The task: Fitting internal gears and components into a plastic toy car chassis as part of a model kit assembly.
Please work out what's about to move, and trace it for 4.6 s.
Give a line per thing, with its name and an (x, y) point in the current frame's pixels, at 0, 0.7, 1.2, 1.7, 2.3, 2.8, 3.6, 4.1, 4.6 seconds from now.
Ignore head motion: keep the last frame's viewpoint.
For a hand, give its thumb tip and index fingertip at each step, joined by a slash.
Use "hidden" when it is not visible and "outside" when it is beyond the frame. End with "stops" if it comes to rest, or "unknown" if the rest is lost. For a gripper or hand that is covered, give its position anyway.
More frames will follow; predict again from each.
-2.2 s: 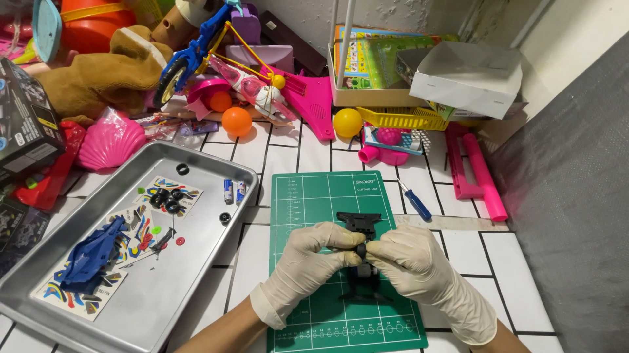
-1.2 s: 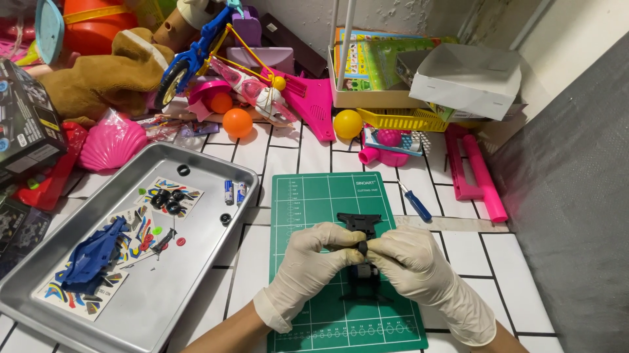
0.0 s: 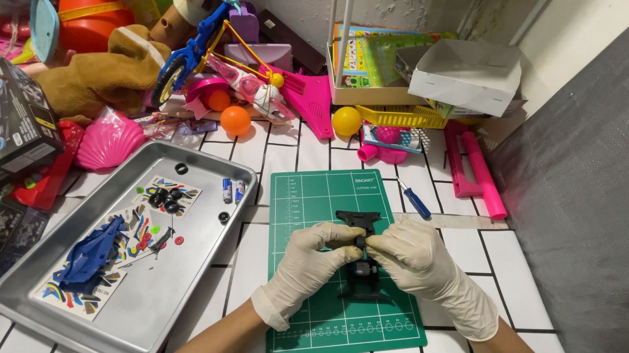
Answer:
black wheel on metal axle: (360, 241) (361, 235) (361, 237) (364, 240) (363, 241) (363, 243) (365, 243) (369, 240) (374, 234)
black rubber tire ring: (171, 206) (171, 206) (171, 206) (171, 206) (171, 206) (171, 206) hidden hidden (359, 228)
left hand: (363, 254)/(360, 234) (360, 250)/(358, 218) (359, 247)/(359, 225) (358, 247)/(360, 228) (359, 250)/(359, 232) (360, 251)/(359, 233) (178, 206)/(179, 203) (271, 220)/(287, 207) (349, 231)/(360, 216)
right hand: (367, 247)/(367, 243) (368, 244)/(369, 235) (365, 247)/(369, 235) (369, 245)/(370, 238) (366, 245)/(367, 239) (371, 244)/(370, 243) (371, 245)/(370, 245) (372, 243)/(377, 243) (378, 240)/(380, 237)

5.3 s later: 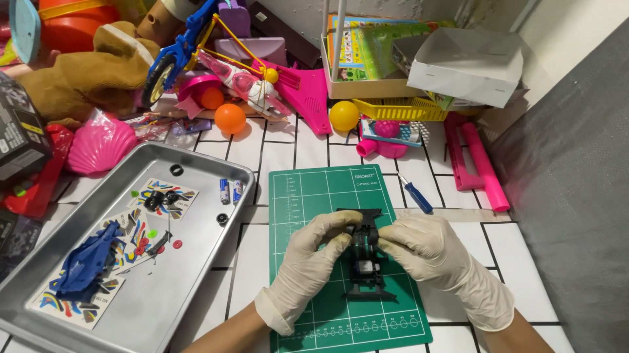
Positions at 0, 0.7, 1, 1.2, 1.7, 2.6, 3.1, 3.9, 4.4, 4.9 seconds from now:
black wheel on metal axle: (374, 236) (373, 236) (373, 237) (372, 237) (375, 230) (393, 229) (399, 226) (403, 240) (411, 248) (424, 252)
black rubber tire ring: (356, 232) (194, 211) (193, 227) stops
left hand: (346, 237)/(357, 219) (197, 215)/(211, 198) (192, 235)/(205, 221) (194, 237)/(205, 220) (149, 225)/(151, 213) (150, 240)/(153, 239) (151, 223)/(160, 211) (348, 265)/(360, 258) (368, 263)/(383, 265) (365, 264)/(381, 269)
right hand: (377, 240)/(380, 240) (378, 240)/(377, 241) (378, 238)/(378, 241) (377, 238)/(377, 240) (381, 231)/(379, 226) (394, 239)/(382, 223) (401, 235)/(384, 228) (406, 249)/(393, 250) (415, 257)/(402, 253) (424, 252)/(423, 261)

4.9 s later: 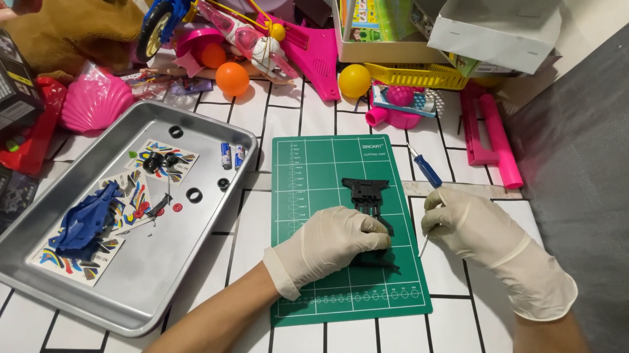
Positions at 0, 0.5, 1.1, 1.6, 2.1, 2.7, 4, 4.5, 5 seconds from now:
black toy car chassis: (368, 211) (368, 211) (368, 211) (370, 225) (370, 215) (364, 202) (347, 194) stops
black wheel on metal axle: (431, 228) (419, 237) (414, 241) (413, 242) (407, 236) (408, 231) (387, 224) (383, 227) (374, 227)
small green gear: hidden hidden hidden (379, 246) (375, 233) (372, 230) (359, 224) (362, 228) (358, 223)
left hand: (372, 238)/(388, 243) (384, 240)/(389, 242) (382, 245)/(389, 246) (379, 255)/(353, 194) (371, 247)/(330, 168) (382, 237)/(369, 209) (368, 231)/(352, 165) (363, 233)/(357, 170) (369, 229)/(355, 169)
right hand: (431, 228)/(429, 237) (418, 239)/(409, 240) (415, 245)/(401, 243) (414, 244)/(408, 249) (406, 237)/(394, 235) (403, 230)/(391, 230) (381, 221)/(374, 223) (380, 224)/(376, 226) (379, 219)/(376, 226)

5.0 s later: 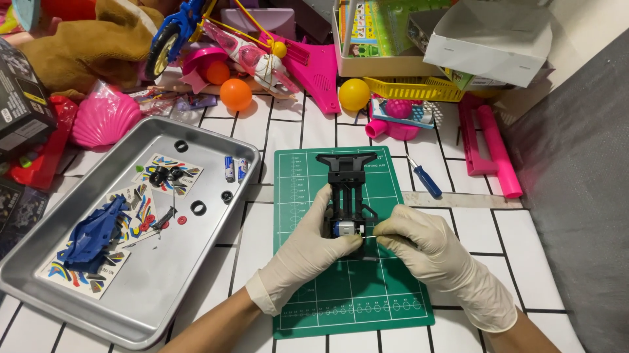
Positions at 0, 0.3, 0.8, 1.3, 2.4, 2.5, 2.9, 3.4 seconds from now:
left hand: (368, 240)/(355, 180) (365, 238)/(354, 182) (359, 233)/(351, 185) (361, 243)/(357, 193) (357, 240)/(354, 198) (357, 240)/(353, 198) (356, 242)/(354, 197) (366, 246)/(355, 202)
right hand: (378, 229)/(376, 236) (375, 232)/(373, 236) (374, 240)/(369, 237) (373, 248)/(371, 245) (371, 242)/(365, 239) (371, 242)/(365, 241) (369, 242)/(364, 241) (373, 238)/(367, 241)

